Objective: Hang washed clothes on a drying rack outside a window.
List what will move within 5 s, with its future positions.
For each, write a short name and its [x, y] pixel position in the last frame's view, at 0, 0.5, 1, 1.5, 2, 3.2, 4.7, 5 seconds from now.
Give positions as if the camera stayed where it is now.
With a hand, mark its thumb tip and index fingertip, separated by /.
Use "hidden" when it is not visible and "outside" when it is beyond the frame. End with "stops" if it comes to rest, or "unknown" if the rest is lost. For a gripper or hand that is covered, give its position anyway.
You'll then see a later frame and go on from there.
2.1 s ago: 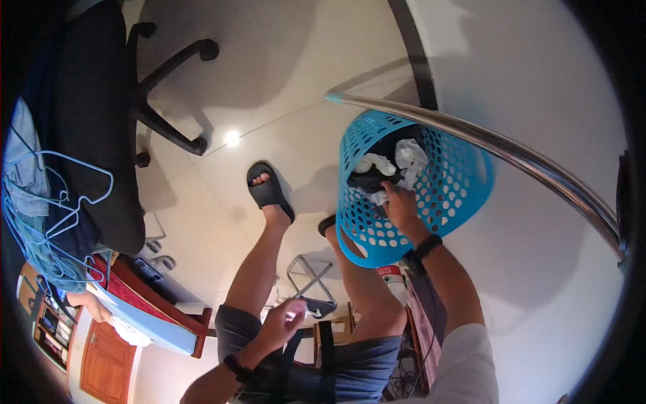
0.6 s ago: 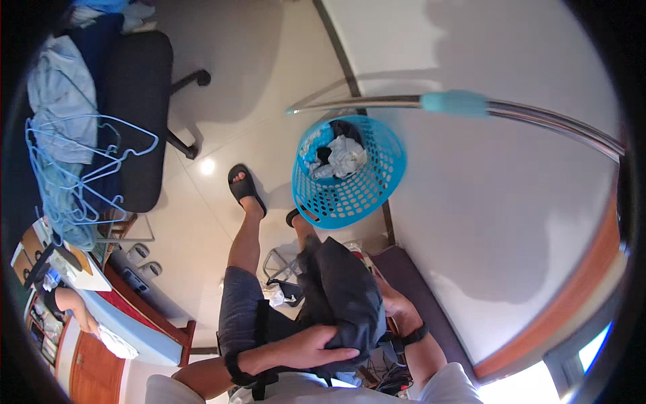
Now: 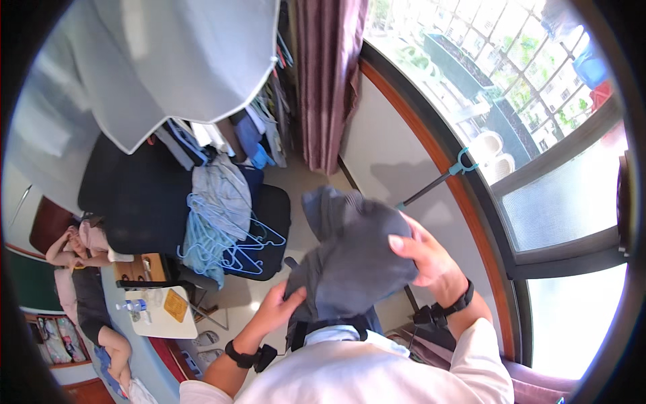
dark gray shorts: [348, 258] [268, 222] [288, 332] [284, 346] [268, 327] [270, 337] [241, 316] [240, 311]
small black sock: hidden [311, 249] [311, 249] [311, 249] [320, 258] [330, 277] hidden hidden
light blue wire hanger: [247, 237] [247, 237] [247, 237] [247, 237] [247, 237] [247, 237] [247, 237] [252, 256]
left hand: [304, 289]/[308, 281] [270, 250]/[250, 233] [230, 360]/[230, 350] [281, 365]/[293, 366] [271, 331]/[280, 337] [269, 359]/[277, 360] [243, 345]/[246, 338] [243, 342]/[245, 334]
right hand: [394, 242]/[367, 213] [246, 243]/[247, 191] [292, 263]/[313, 262] [327, 268]/[328, 263] [319, 268]/[318, 267] [338, 275]/[341, 266] [247, 245]/[249, 235] [251, 250]/[252, 241]

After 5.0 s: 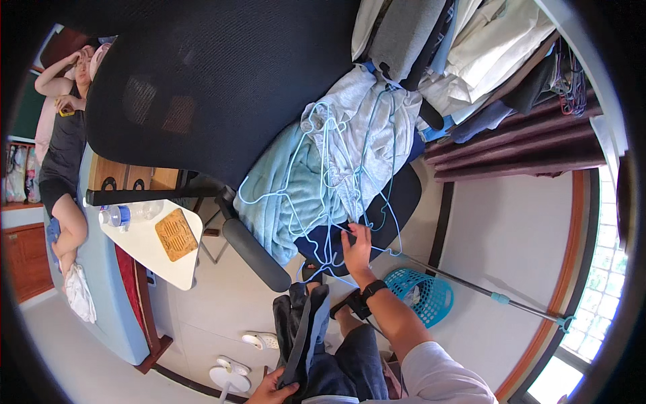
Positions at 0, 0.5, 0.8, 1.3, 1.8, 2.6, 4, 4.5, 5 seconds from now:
dark gray shorts: [301, 333] [303, 340] [303, 342] [302, 350] [302, 356] [309, 334] [311, 384] hidden hidden
light blue wire hanger: [343, 247] [341, 244] [341, 247] [351, 252] [332, 198] [294, 141] [463, 295] hidden hidden
tangled bunch of blue hangers: [318, 182] [318, 182] [313, 186] [319, 189] [309, 169] [315, 180] [377, 231] stops
left hand: [298, 386]/[299, 371] [301, 389]/[302, 375] [302, 392]/[302, 375] [303, 393]/[302, 384] [303, 398]/[295, 378] [316, 375]/[310, 373] outside unknown
right hand: [341, 233]/[350, 223] [337, 211]/[343, 204] [348, 205]/[355, 198] [393, 183]/[375, 190] [418, 108]/[383, 117] [367, 80]/[364, 90] [543, 193]/[540, 207] unknown

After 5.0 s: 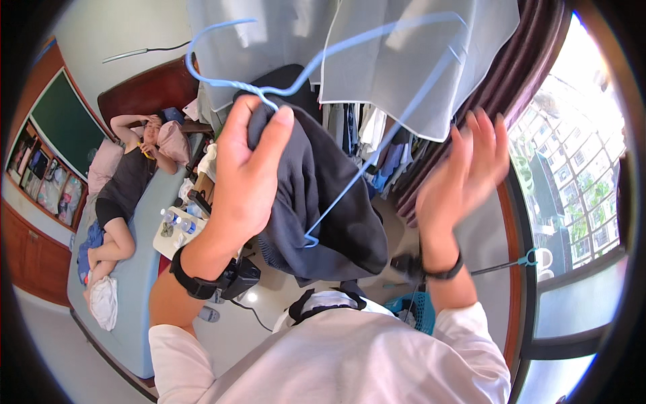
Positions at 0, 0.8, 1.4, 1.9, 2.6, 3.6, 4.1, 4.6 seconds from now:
dark gray shorts: [318, 202] [315, 206] [359, 197] [359, 227] [362, 209] [507, 209] [526, 284] [564, 308]
light blue wire hanger: [338, 106] [339, 69] [361, 150] [341, 208] [347, 222] [533, 164] [555, 265] [581, 298]
left hand: [288, 109]/[286, 105] [297, 85]/[298, 79] [299, 170]/[309, 152] [288, 240]/[312, 203] [280, 244]/[308, 219] [433, 162]/[459, 111] [475, 189]/[480, 189] [550, 282]/[578, 259]
right hand: [475, 132]/[491, 124] [382, 235]/[398, 228] [416, 195]/[417, 169] [442, 178]/[449, 149] [433, 178]/[439, 151] [570, 217]/[565, 230] [569, 305]/[568, 316] [569, 347]/[557, 358]

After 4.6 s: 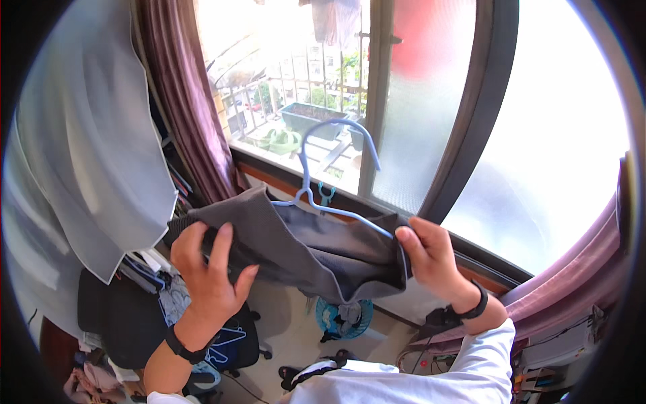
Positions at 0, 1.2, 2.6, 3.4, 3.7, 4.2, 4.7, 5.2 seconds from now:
dark gray shorts: [298, 247] [309, 324] [273, 324] [272, 323] [276, 324] [253, 292] [238, 216] [235, 265]
light blue wire hanger: [315, 207] [340, 291] [329, 267] [318, 311] [306, 329] [252, 264] [199, 177] [204, 258]
metal clothes pole with teal fork: [325, 195] [325, 195] [325, 195] [325, 195] [325, 195] [325, 195] [325, 195] [324, 242]
left hand: [247, 258]/[221, 224] [243, 264]/[246, 255] [224, 283]/[218, 276] [220, 326]/[220, 320] [223, 296]/[224, 282] [198, 267]/[197, 265] [154, 201]/[154, 208] [173, 276]/[171, 282]
right hand: [398, 230]/[406, 247] [399, 335]/[419, 318] [389, 290]/[412, 267] [356, 329]/[364, 310] [346, 340]/[359, 330] [351, 321]/[362, 302] [321, 212]/[318, 215] [319, 233]/[326, 234]

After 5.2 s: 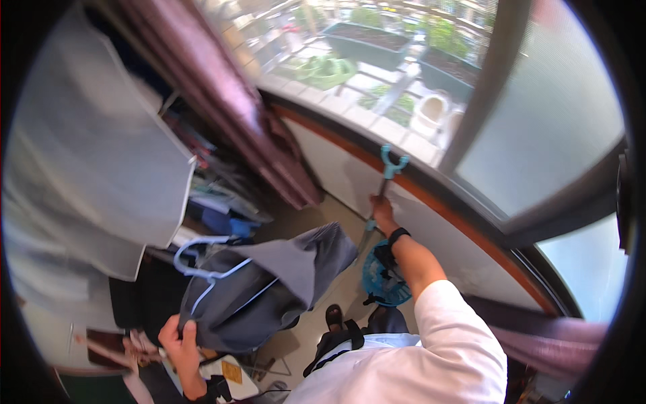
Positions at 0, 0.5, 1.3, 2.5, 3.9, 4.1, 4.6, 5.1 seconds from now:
dark gray shorts: [262, 283] [202, 264] outside hidden hidden hidden hidden hidden
light blue wire hanger: [222, 281] [205, 229] [379, 358] [468, 363] [453, 356] [468, 354] [527, 344] hidden
metal clothes pole with teal fork: [376, 212] [285, 276] [378, 401] outside [458, 374] [476, 378] [538, 388] hidden
left hand: [190, 318]/[190, 320] [161, 290]/[160, 284] [229, 375]/[225, 361] [469, 391]/[471, 378] [459, 375]/[460, 363] [473, 376]/[474, 364] [518, 372]/[524, 353] unknown
right hand: [369, 194]/[377, 193] [286, 275]/[292, 261] [366, 361]/[378, 359] unknown

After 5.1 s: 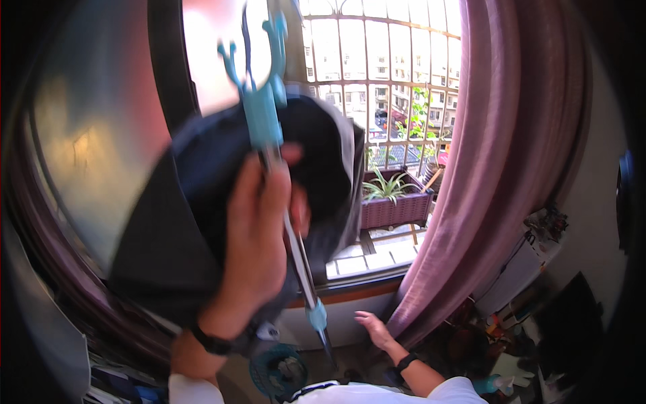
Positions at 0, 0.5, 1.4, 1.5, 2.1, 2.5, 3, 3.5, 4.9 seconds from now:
dark gray shorts: [227, 207] [368, 122] outside outside outside outside outside outside hidden
metal clothes pole with teal fork: [293, 237] [324, 198] [346, 81] [348, 71] [344, 13] [323, 3] outside [333, 21] [444, 239]
left hand: [280, 166]/[296, 154] outside [284, 225]/[282, 177] [273, 227]/[268, 180] [236, 297]/[225, 268] [273, 274]/[254, 241] [291, 256]/[268, 229] [309, 259]/[283, 231] [378, 341]/[378, 334]
right hand: [365, 318]/[357, 312] [366, 346]/[349, 348] [381, 267]/[379, 280] [383, 258]/[380, 272] [359, 87]/[351, 108] [332, 40]/[326, 61] [306, 45]/[302, 64] [348, 97]/[340, 114] [389, 329]/[398, 287]

